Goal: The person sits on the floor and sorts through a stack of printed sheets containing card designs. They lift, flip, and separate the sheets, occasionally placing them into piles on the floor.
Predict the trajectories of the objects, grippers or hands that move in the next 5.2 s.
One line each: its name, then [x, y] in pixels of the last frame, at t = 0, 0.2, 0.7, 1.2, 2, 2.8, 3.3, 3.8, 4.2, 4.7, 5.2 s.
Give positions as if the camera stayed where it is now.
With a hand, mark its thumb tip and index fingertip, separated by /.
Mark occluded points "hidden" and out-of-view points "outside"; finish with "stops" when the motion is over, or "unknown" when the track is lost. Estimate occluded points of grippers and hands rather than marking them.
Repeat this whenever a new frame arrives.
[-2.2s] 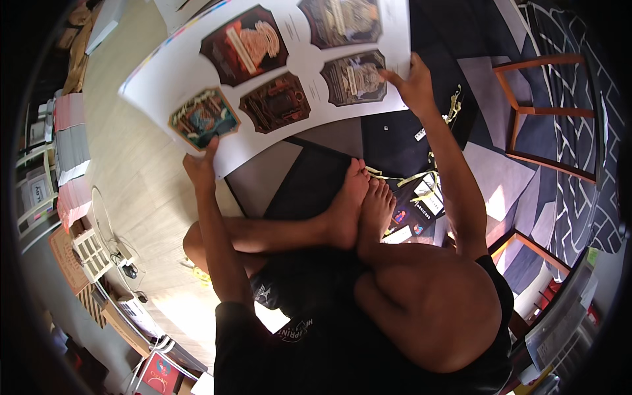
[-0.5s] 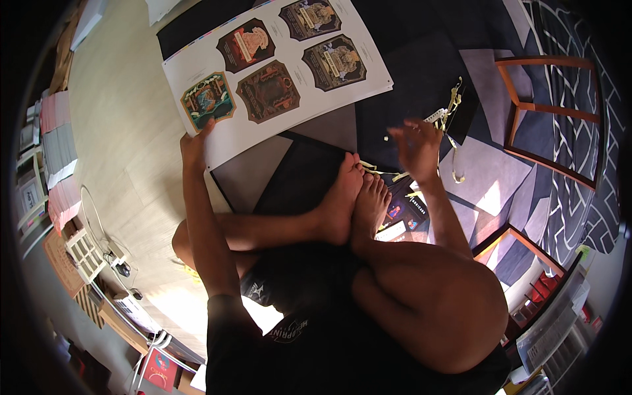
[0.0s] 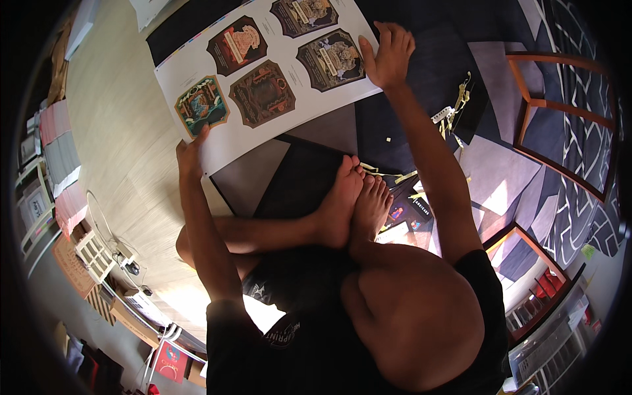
thin stack of printed card sheets: [270, 71] [269, 75] [245, 84] [260, 76] [250, 80] [257, 70] [239, 62] [246, 120] [248, 112] [272, 104] [239, 100]
left hand: [208, 126]/[205, 125] [207, 128]/[204, 126] [181, 128]/[161, 134] [171, 140]/[156, 137] [200, 127]/[176, 126] [202, 126]/[203, 143] [189, 123]/[183, 116] [181, 161]/[168, 145] [187, 160]/[171, 164] [207, 152]/[191, 148] [215, 144]/[209, 143]
right hand: [363, 41]/[376, 27] [409, 19]/[406, 13] [368, 36]/[380, 23] [370, 36]/[380, 25] [376, 34]/[385, 25] [372, 54]/[383, 59] [359, 53]/[363, 44] [381, 71]/[391, 59] [385, 73]/[401, 59] [376, 83]/[387, 60] [360, 71]/[358, 62]

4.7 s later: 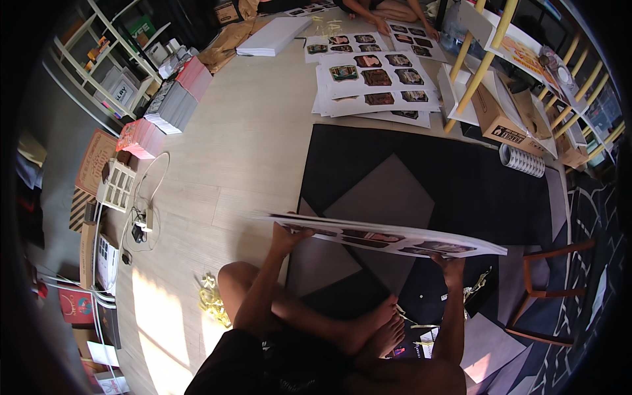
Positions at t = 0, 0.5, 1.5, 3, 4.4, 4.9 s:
thin stack of printed card sheets: [383, 236] [362, 220] [367, 83] [372, 83] [332, 43] [332, 43]
left hand: [313, 233]/[305, 222] [312, 232]/[305, 228] [283, 149]/[287, 151] [283, 112]/[260, 115] unknown
right hand: [432, 256]/[445, 244] [429, 245]/[429, 239] [415, 99]/[414, 91] [398, 99]/[399, 100] [273, 45]/[278, 53] [274, 40]/[276, 48]

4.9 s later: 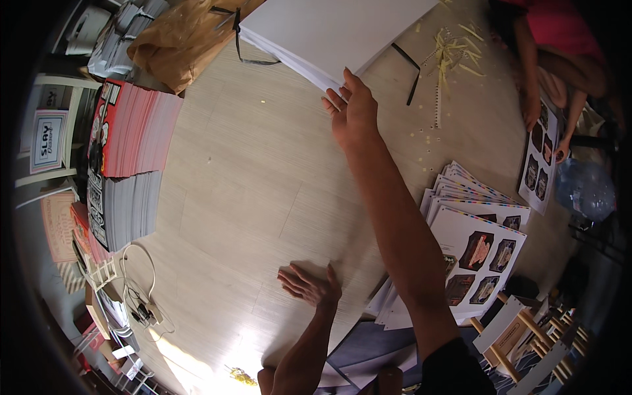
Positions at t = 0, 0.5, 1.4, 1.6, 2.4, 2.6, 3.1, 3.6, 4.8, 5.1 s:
thick stack of printed card sheets: [334, 25] [334, 25] [327, 30] [328, 31] [328, 34] [328, 35] [331, 35] [331, 35] [338, 258] outside
right hand: [348, 71]/[343, 79] [348, 71]/[344, 80] [343, 71]/[343, 80] [347, 73]/[342, 85] [351, 71]/[350, 81] [351, 71]/[348, 81] [359, 71]/[351, 84] [344, 62]/[352, 81] [372, 286]/[392, 245] outside

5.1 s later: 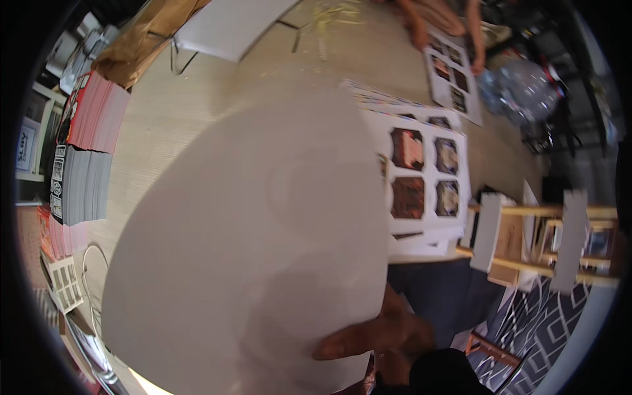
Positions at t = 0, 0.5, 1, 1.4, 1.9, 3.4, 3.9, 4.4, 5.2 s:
thick stack of printed card sheets: [262, 242] [356, 377] [352, 354] [378, 363] [382, 359] [400, 377] [398, 378] [396, 378] [391, 381]
bunch of black printed cards with white labels: hidden hidden hidden hidden hidden outside outside outside [370, 394]
left hand: [274, 207]/[242, 195] [258, 329]/[240, 315] [283, 372]/[261, 357] outside outside outside stops
right hand: [321, 348]/[301, 269] outside outside [444, 394]/[447, 387] [434, 382]/[453, 365] outside/[383, 393] outside/[383, 394] outside/[378, 394] [366, 393]/[364, 393]

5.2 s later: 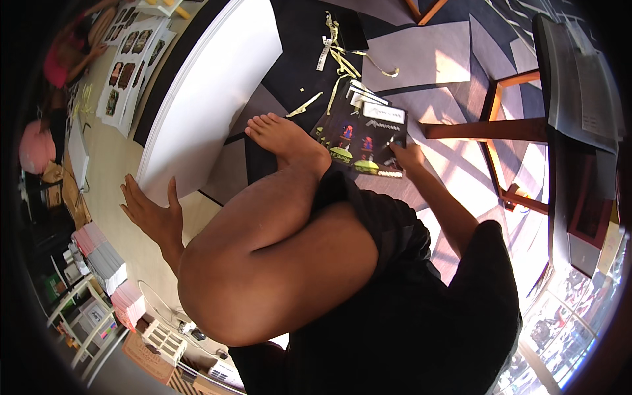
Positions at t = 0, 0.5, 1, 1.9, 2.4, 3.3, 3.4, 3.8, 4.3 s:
thick stack of printed card sheets: [207, 99] [211, 85] [210, 87] [208, 84] [211, 98] [226, 112] [185, 98] [157, 89] [183, 108]
bunch of black printed cards with white labels: [369, 138] [355, 122] [362, 112] outside outside hidden hidden hidden hidden
left hand: [170, 178]/[130, 173] [169, 170]/[129, 167] [167, 174]/[129, 171] [164, 171]/[128, 169] [134, 217]/[119, 220] [184, 184]/[190, 182] [154, 183]/[156, 179] [145, 172]/[139, 180] [148, 191]/[138, 176]
right hand: [389, 146]/[400, 150] [355, 115]/[389, 128] [373, 112]/[384, 112] outside outside/[296, 2] [265, 30]/[265, 32] [244, 17]/[242, 12] [233, 32]/[231, 21] [259, 32]/[244, 13]

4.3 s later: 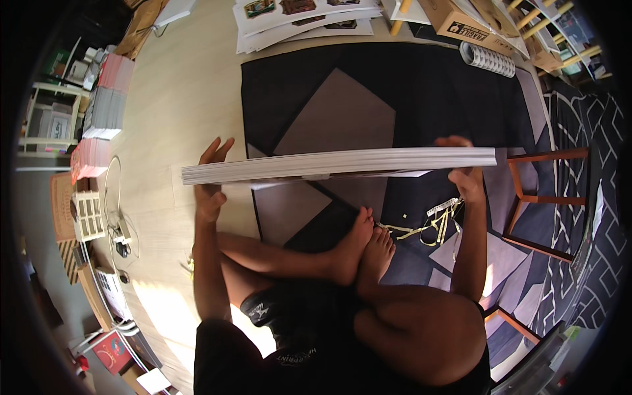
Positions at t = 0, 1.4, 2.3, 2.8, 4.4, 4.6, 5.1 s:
thick stack of printed card sheets: [341, 165] [267, 168] [307, 126] [303, 168] [316, 152] [328, 172] [356, 183]
left hand: [228, 189]/[222, 138] [220, 181]/[185, 145] [239, 172]/[233, 152] [225, 136]/[245, 137] [267, 147]/[274, 133] [317, 161]/[318, 137] [317, 160]/[335, 155]
right hand: [445, 177]/[450, 135] [369, 188]/[392, 163] [372, 164]/[376, 151] [383, 143]/[376, 131] [408, 168]/[378, 144] unknown

